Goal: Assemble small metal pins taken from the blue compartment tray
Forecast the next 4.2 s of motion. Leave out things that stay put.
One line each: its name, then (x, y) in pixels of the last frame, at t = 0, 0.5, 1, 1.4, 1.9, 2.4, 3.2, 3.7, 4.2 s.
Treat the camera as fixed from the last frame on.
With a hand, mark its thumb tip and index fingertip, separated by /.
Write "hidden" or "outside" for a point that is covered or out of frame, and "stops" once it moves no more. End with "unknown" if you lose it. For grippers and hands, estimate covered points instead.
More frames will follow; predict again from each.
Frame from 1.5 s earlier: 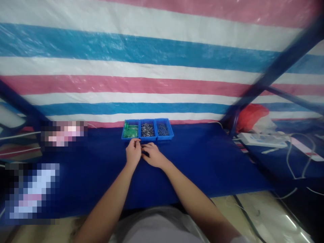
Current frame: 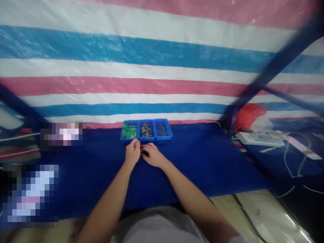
left hand: (138, 141)/(139, 147) (136, 141)/(139, 145) (137, 141)/(139, 144) (139, 142)/(140, 144) (141, 142)/(142, 144) (141, 142)/(143, 144) (140, 142)/(142, 144) (139, 141)/(141, 144) (140, 140)/(141, 140)
right hand: (142, 155)/(138, 153) (142, 155)/(139, 153) (142, 156)/(138, 153) (139, 157)/(138, 154) (142, 155)/(141, 153) (141, 154)/(140, 153) (142, 154)/(142, 155) (155, 141)/(155, 142) (157, 139)/(158, 139)

